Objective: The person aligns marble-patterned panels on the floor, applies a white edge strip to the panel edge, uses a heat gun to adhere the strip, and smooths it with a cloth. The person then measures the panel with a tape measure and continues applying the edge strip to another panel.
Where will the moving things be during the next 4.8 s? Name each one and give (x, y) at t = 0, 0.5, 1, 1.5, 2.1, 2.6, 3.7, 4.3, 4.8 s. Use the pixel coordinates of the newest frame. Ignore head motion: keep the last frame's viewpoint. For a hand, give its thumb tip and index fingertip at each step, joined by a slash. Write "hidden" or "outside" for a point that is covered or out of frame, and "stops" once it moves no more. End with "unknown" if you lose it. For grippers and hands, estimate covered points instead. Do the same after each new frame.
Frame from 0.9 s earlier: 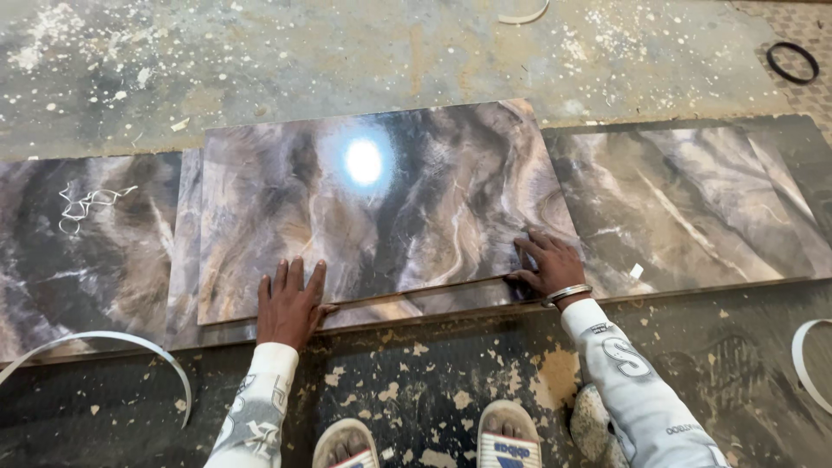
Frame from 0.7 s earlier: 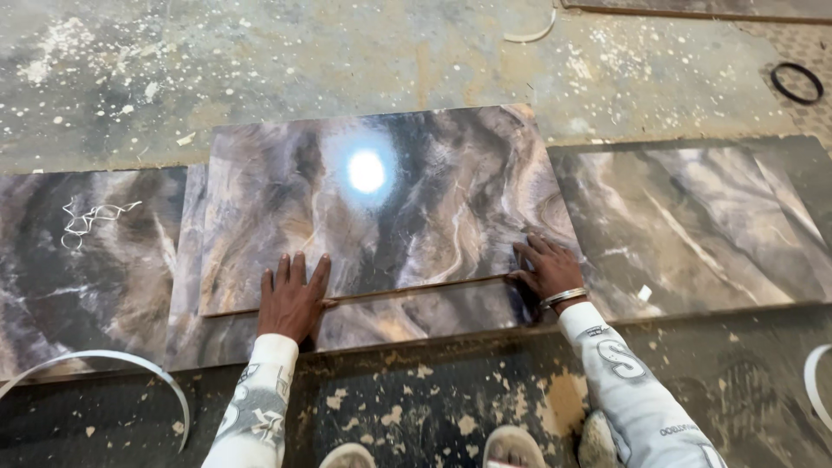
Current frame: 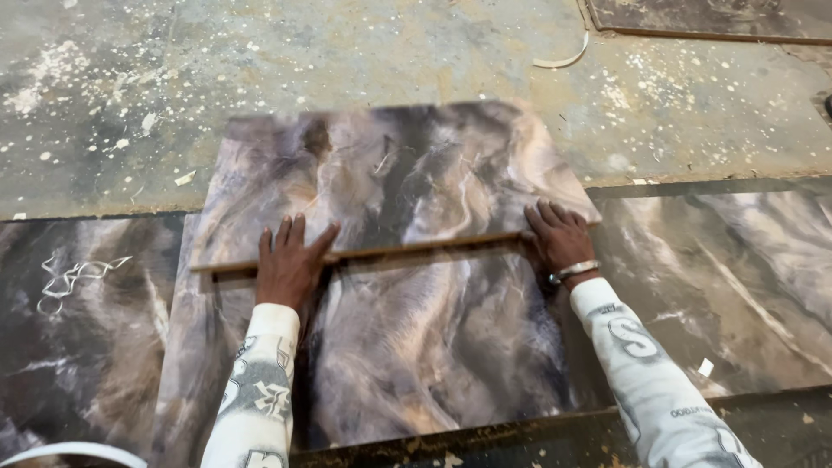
small marble-patterned panel: (393, 179) (380, 150) (373, 133) (376, 136) (375, 123) (381, 112) stops
larger marble-patterned panel: (387, 335) (387, 335) (387, 335) (387, 335) (387, 335) (408, 343) (408, 355) (415, 357) (436, 340)
left hand: (328, 256)/(337, 222) (322, 220)/(319, 192) (324, 210)/(256, 182) (321, 211)/(276, 194) (320, 215)/(282, 207) (318, 211)/(287, 205) outside/(393, 452) outside/(408, 460) outside/(419, 461)
right hand: (526, 231)/(527, 205) (499, 209)/(493, 192) (427, 200)/(426, 180) (394, 214)/(386, 160) (383, 196)/(382, 170) (442, 237)/(449, 200) (469, 334)/(468, 273) (427, 327)/(433, 255) (458, 313)/(479, 263)

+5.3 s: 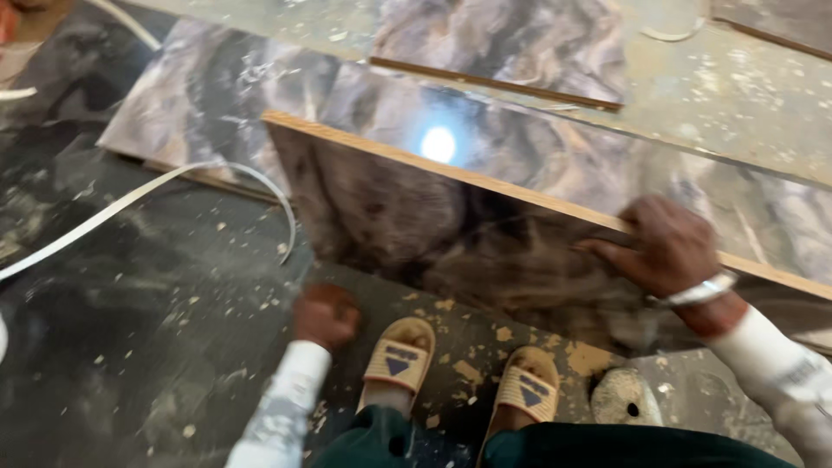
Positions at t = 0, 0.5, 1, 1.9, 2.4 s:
larger marble-patterned panel: (507, 254) (514, 263) (515, 260) (544, 291) (530, 289)
long white edge strip: (146, 190) (177, 176) (155, 143) (342, 238) (322, 257)
left hand: (350, 306)/(351, 296) (293, 235)/(295, 233) (208, 143)/(213, 125) (581, 254)/(568, 221) (561, 252)/(569, 223)
right hand: (581, 249)/(627, 226) (581, 270)/(635, 252) (576, 260)/(618, 248) (593, 268)/(618, 243) (596, 266)/(597, 253)

